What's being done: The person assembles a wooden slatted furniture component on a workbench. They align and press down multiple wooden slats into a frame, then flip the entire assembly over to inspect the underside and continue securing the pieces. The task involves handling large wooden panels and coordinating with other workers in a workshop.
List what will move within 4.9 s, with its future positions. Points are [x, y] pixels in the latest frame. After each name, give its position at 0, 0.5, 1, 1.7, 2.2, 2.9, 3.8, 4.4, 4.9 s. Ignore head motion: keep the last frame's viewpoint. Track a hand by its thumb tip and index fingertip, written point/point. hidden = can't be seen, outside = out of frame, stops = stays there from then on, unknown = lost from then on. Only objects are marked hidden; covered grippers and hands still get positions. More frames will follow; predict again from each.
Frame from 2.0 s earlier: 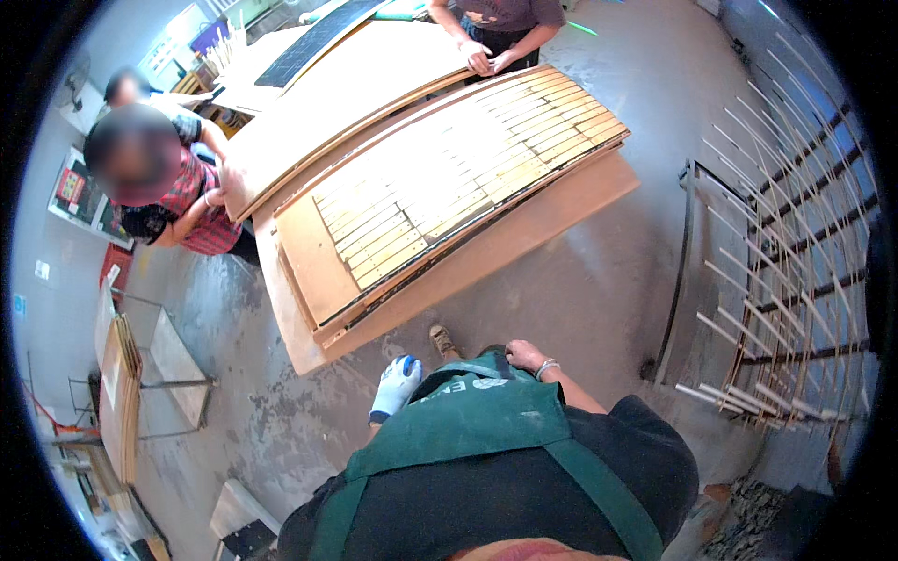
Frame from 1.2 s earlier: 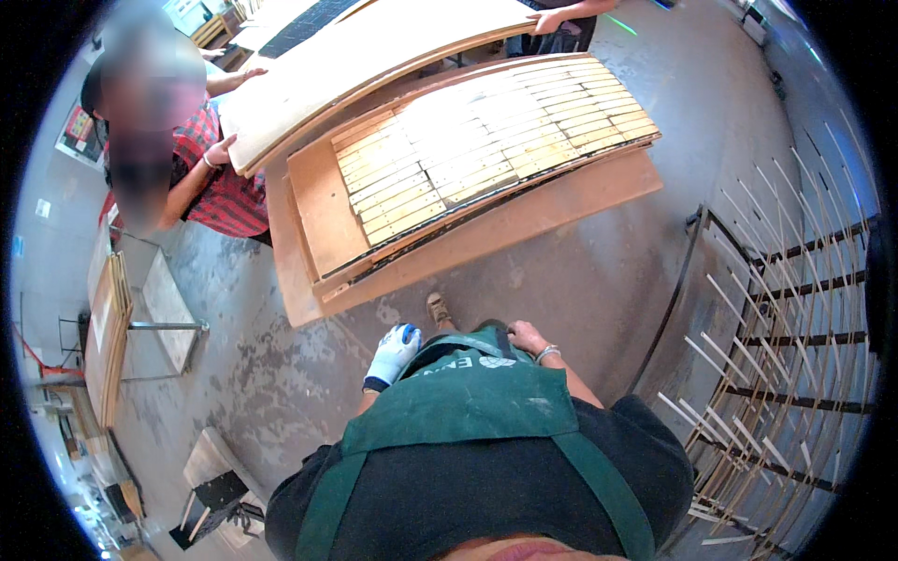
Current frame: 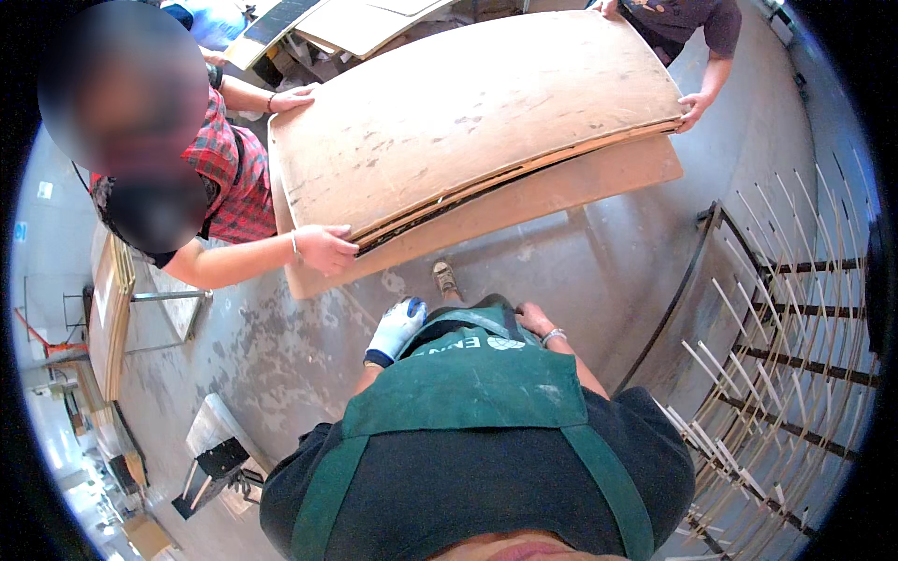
wooden slat mat: hidden [516, 137] [516, 137] [498, 115] [508, 114] [511, 106] [522, 105] [526, 90] [496, 95]
left hand: [423, 317]/[421, 310] [422, 311]/[419, 298] [397, 223]/[372, 187] [361, 159]/[343, 137] [361, 128]/[348, 110] [352, 170]/[333, 156] [477, 178]/[466, 138] [478, 176]/[468, 136] [488, 162]/[468, 129]
right hand: [511, 317]/[513, 314] [511, 314]/[513, 312] [472, 222]/[475, 212] [473, 189]/[474, 141] [477, 186]/[479, 139] [596, 119]/[622, 117] [587, 121]/[610, 102] [639, 114]/[655, 119] [644, 137]/[657, 133]

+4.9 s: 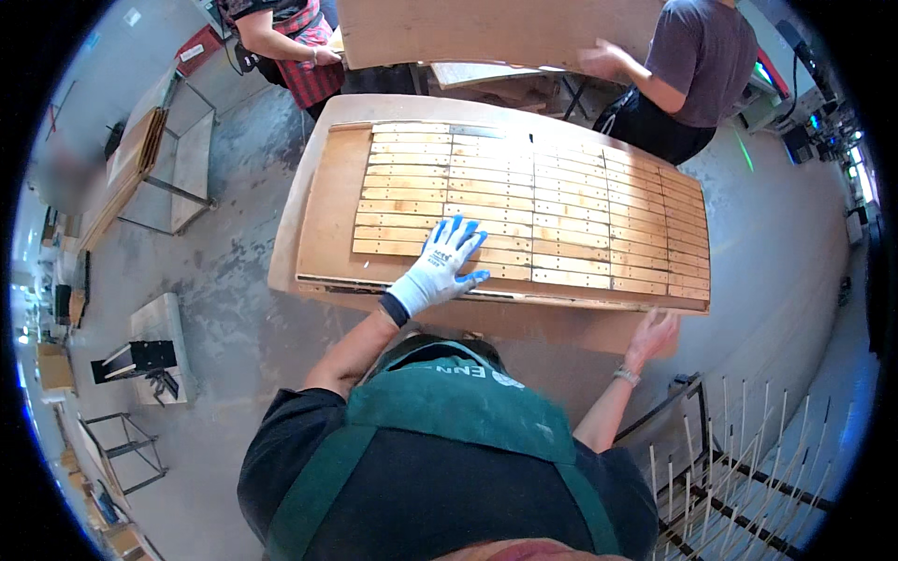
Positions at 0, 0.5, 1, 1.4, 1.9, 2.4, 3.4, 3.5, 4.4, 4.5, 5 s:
wooden slat mat: [533, 208] [520, 203] [534, 207] [514, 210] [514, 210] [514, 210] hidden hidden hidden hidden hidden
left hand: [484, 275]/[484, 233] [383, 195]/[370, 167] [402, 141]/[384, 124] [378, 182]/[369, 157] [360, 300]/[354, 272] [367, 325]/[365, 294] [365, 335]/[368, 311] [366, 335]/[368, 311] [370, 348]/[375, 325] [366, 344]/[370, 318] [380, 274]/[375, 224]
right hand: [655, 309]/[671, 309] [554, 351]/[559, 346] [517, 400]/[521, 396] [495, 378]/[499, 376] [462, 374]/[468, 372] [459, 379]/[463, 377] [456, 378]/[459, 378] [456, 379]/[459, 378] [460, 379]/[462, 381] [460, 379]/[463, 380] [469, 377]/[471, 376]

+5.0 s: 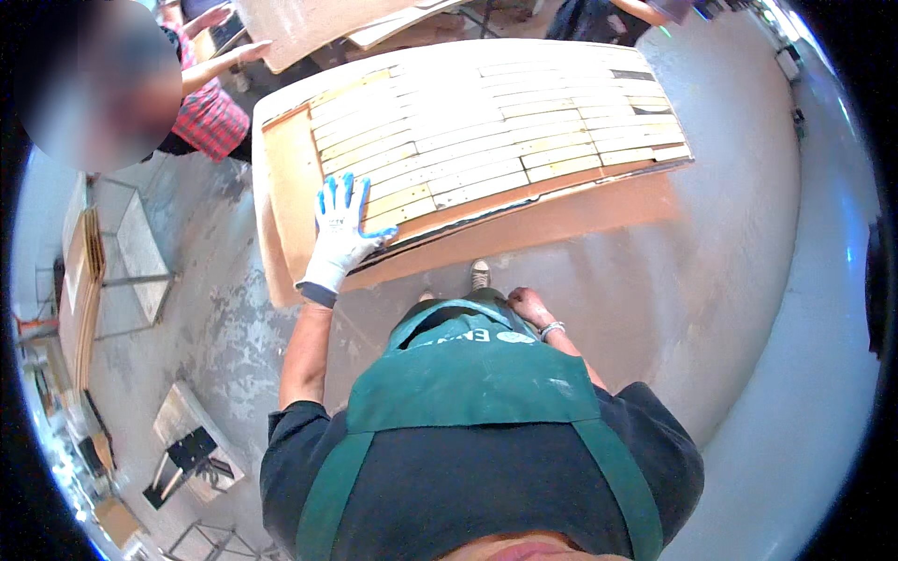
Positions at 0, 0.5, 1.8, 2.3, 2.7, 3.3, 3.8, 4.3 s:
left hand: [390, 228]/[365, 180] [365, 106]/[341, 81] [320, 121]/[298, 110] [322, 144]/[311, 121] [352, 156]/[332, 136] [388, 225]/[358, 179] [375, 204]/[356, 173] [403, 228]/[390, 195]
right hand: [508, 301]/[508, 300] [446, 78]/[454, 58] [461, 211]/[443, 165] [466, 209]/[452, 162] [467, 207]/[455, 159] [470, 203]/[462, 154] [461, 207]/[462, 157] [523, 217]/[533, 194]

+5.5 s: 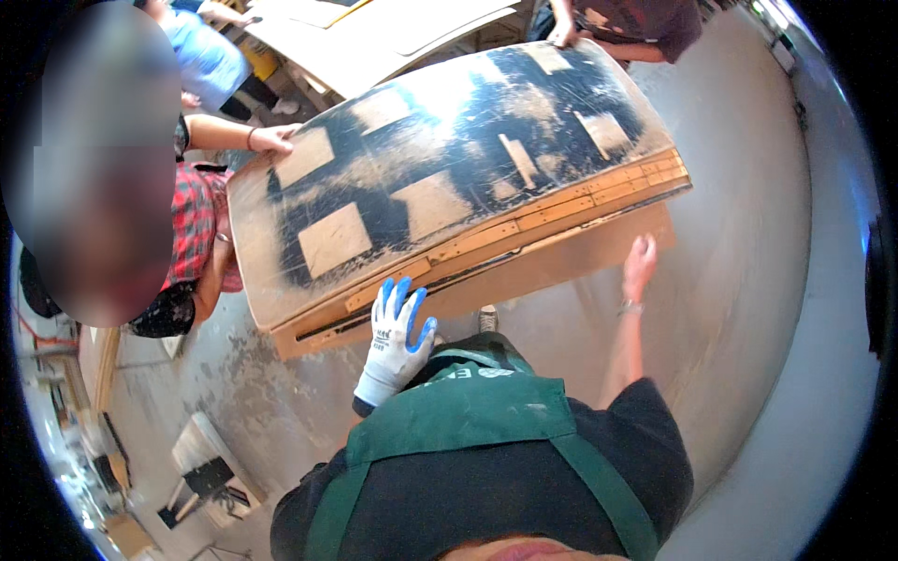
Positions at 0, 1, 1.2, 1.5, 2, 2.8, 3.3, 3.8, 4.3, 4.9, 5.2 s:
wooden slat mat with black-stained seams: [526, 224] [526, 224] [526, 224] [526, 224] [465, 167] [459, 171] [454, 166] [446, 166] [463, 172] [475, 170] [470, 163]
left hand: [433, 325]/[423, 291] [412, 344]/[407, 318] [406, 339]/[400, 315] [345, 305]/[333, 285] [322, 179]/[299, 158] unknown
right hand: [638, 241]/[647, 237] [492, 320]/[494, 318] [492, 320]/[492, 317] [481, 312]/[479, 307] [393, 153]/[396, 123] [410, 114]/[429, 87] [388, 258]/[370, 220] [369, 287]/[344, 253] [439, 262]/[419, 218] [566, 206]/[573, 165] [562, 198]/[567, 159]

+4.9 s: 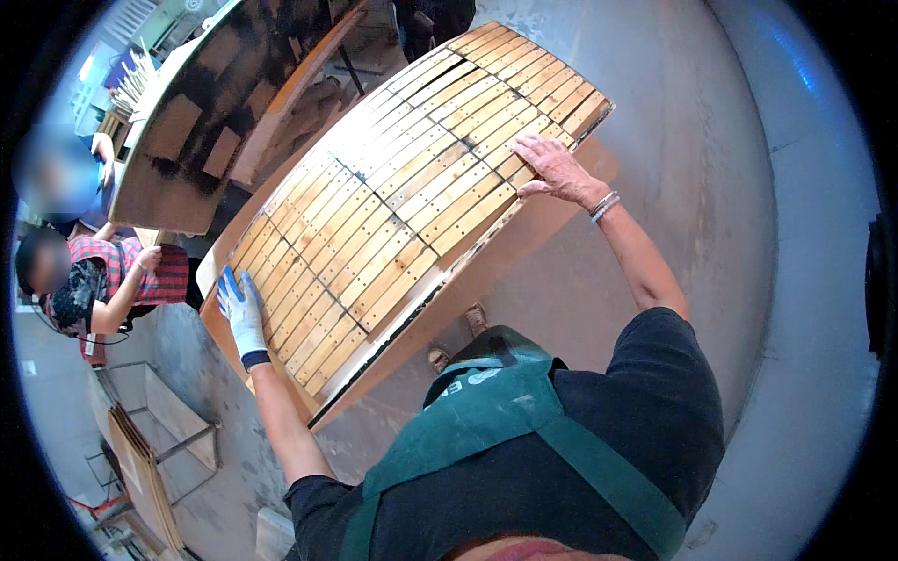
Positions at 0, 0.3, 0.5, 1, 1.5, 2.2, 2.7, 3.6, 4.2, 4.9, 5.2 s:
wooden slat mat with black-stained seams: [407, 196] [401, 189] [404, 184] [405, 184] [410, 192] [392, 217] [380, 220] [363, 230] stops
left hand: [247, 280]/[226, 270] [244, 284]/[224, 274] [243, 285]/[223, 275] [240, 288]/[221, 279] [242, 288]/[224, 278] [249, 288]/[231, 274] [265, 296]/[242, 287] [307, 392]/[283, 386] [344, 414]/[314, 394] [365, 414]/[340, 392] [370, 412]/[349, 388]
right hand: [520, 193]/[510, 145] [512, 186]/[500, 141] [524, 173]/[513, 135] [549, 144]/[551, 126] [556, 132]/[564, 118] [483, 220]/[458, 180] [406, 300]/[371, 267] [492, 342]/[490, 333] [488, 348]/[487, 338] [485, 355]/[485, 346] [485, 355]/[486, 349]

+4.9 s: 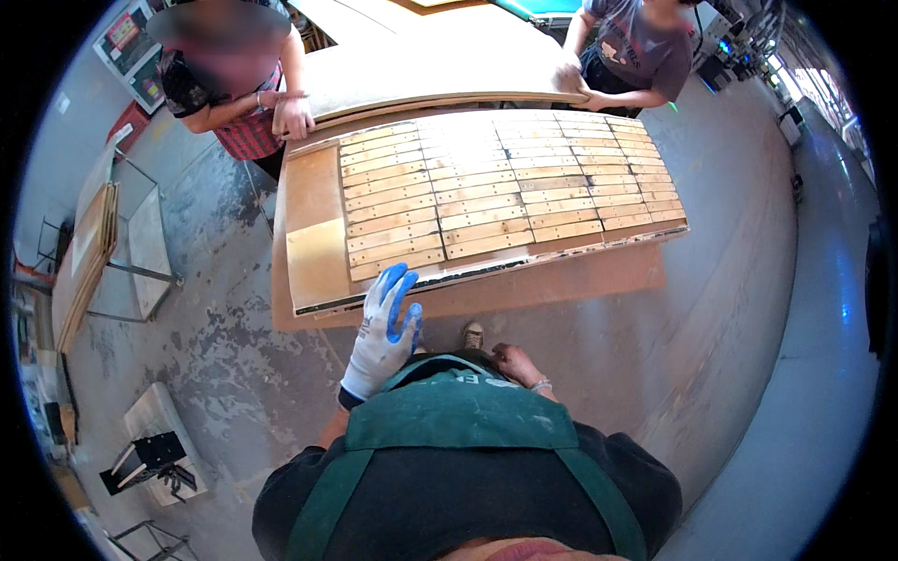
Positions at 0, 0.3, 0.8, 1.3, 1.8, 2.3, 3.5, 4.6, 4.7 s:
wooden slat mat: hidden hidden hidden hidden hidden [505, 235] [518, 177] [510, 183] [511, 183]
left hand: [418, 309]/[414, 276] [425, 310]/[423, 278] [428, 310]/[427, 278] [425, 311]/[425, 279] [426, 309]/[428, 278] [422, 313]/[423, 285] [393, 268]/[383, 229] [337, 166]/[323, 148] [338, 165]/[324, 147]
right hand: [491, 359]/[492, 354] [489, 360]/[490, 357] [492, 363]/[493, 360] [490, 361]/[491, 362] [487, 361]/[490, 362] [487, 357]/[488, 361] [443, 151]/[450, 120] [469, 267]/[455, 220] [469, 267]/[455, 220]

